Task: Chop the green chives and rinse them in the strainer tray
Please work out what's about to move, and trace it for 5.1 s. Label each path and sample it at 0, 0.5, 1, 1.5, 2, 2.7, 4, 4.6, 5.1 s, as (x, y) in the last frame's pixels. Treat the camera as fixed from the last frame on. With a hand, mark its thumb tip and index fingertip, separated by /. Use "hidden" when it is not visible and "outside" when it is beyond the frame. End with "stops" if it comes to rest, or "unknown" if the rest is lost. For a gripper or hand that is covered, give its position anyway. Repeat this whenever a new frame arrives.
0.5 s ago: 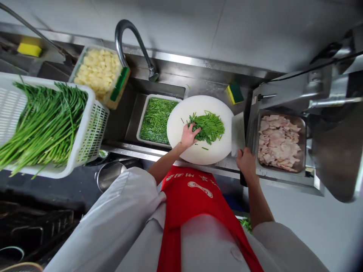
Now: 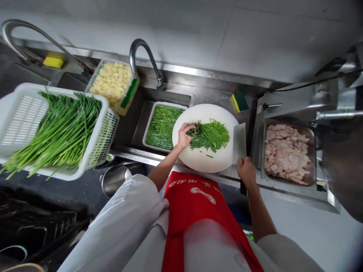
steel cleaver with black handle: (239, 144) (238, 143) (240, 145) (240, 143) (225, 140) (235, 148) (218, 150) (176, 141) hidden
pile of chopped chives: (210, 135) (209, 135) (209, 135) (209, 135) (211, 135) (206, 136) (209, 133) (167, 123) hidden
left hand: (195, 133)/(197, 129) (165, 120)/(161, 114) (163, 119)/(163, 119) (170, 121)/(172, 117) (206, 137)/(207, 127) (196, 135)/(199, 130) (221, 153)/(220, 143) (174, 129)/(171, 123) (172, 117)/(175, 114)
right hand: (240, 158)/(242, 160) (237, 158)/(240, 160) (238, 159)/(240, 162) (238, 158)/(240, 161) (228, 157)/(229, 158) (235, 162)/(235, 165) (211, 162)/(211, 166) (177, 151)/(179, 153) unknown

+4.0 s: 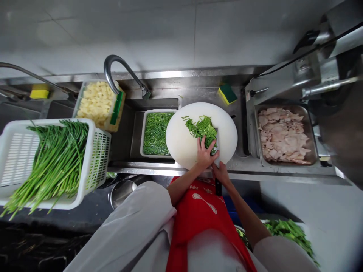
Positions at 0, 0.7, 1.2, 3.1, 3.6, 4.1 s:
steel cleaver with black handle: (216, 147) (172, 147) hidden (200, 124) (205, 134) (204, 133)
pile of chopped chives: (204, 131) (161, 130) hidden hidden hidden hidden
left hand: (219, 151)/(216, 141) (168, 136)/(164, 130) (163, 124)/(166, 120) (161, 140)/(158, 135) (168, 142)/(167, 139) (163, 142)/(160, 136)
right hand: (211, 162)/(212, 165) (175, 157)/(177, 158) unknown

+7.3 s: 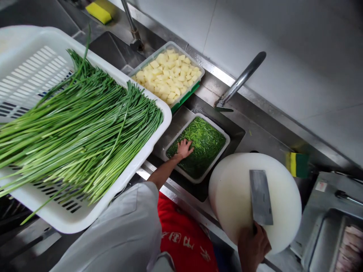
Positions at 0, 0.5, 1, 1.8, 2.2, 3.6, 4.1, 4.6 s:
steel cleaver with black handle: (261, 197) (260, 197) (260, 198) (261, 196) hidden (258, 205) stops
bunch of long green chives: hidden hidden hidden hidden hidden (59, 106) (30, 104) outside
left hand: (191, 146)/(190, 140) (191, 152)/(193, 147) (197, 147)/(195, 137) (196, 161)/(196, 155) (205, 156)/(207, 155) (89, 130)/(90, 102) (44, 115)/(71, 96) outside

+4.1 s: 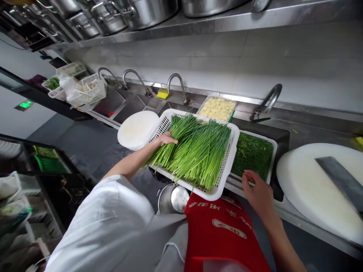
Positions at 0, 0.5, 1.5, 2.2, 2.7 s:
bunch of long green chives: (170, 141) (168, 125) (120, 106) (163, 81) (159, 121)
left hand: (179, 144)/(180, 135) (173, 132)/(173, 127) (165, 130)/(165, 115) (185, 123)/(179, 109) (167, 120)/(173, 120)
right hand: (243, 177)/(242, 173) (184, 137)/(182, 138) (165, 143)/(164, 115) (169, 137)/(172, 111) (193, 129)/(200, 116)

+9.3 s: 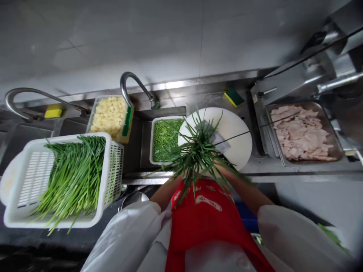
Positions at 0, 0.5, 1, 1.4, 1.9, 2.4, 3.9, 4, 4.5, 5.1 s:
steel cleaver with black handle: (218, 141) (218, 141) (218, 141) (218, 141) (219, 138) (255, 139) (230, 142) (230, 142) (228, 139) (223, 133)
bunch of long green chives: hidden (176, 138) (185, 135) (181, 138) (187, 141) (200, 152) (197, 153) (197, 153) (195, 153) (192, 156)

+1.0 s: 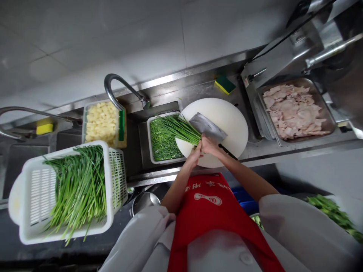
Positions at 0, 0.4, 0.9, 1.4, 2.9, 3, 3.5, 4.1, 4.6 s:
steel cleaver with black handle: (208, 128) (208, 128) (213, 127) (249, 124) (224, 130) (223, 130) (222, 128) (216, 122) (268, 119)
bunch of long green chives: (180, 129) (177, 133) (184, 135) (198, 144) (195, 145) (196, 145) (194, 146) (191, 149) (191, 149)
left hand: (201, 142)/(204, 146) (194, 155)/(200, 138) (195, 150)/(198, 137) (221, 140)/(209, 128) (216, 143)/(208, 131) (216, 143)/(208, 131) (215, 142)/(208, 130) (210, 144)/(204, 133) (213, 147)/(202, 129)
right hand: (201, 148)/(202, 139) (197, 151)/(201, 139) (230, 149)/(227, 138) (242, 148)/(240, 145) (236, 150)/(236, 151) (236, 149)/(237, 151) (235, 144)/(236, 146) (224, 136)/(224, 138) (260, 137)/(263, 143)

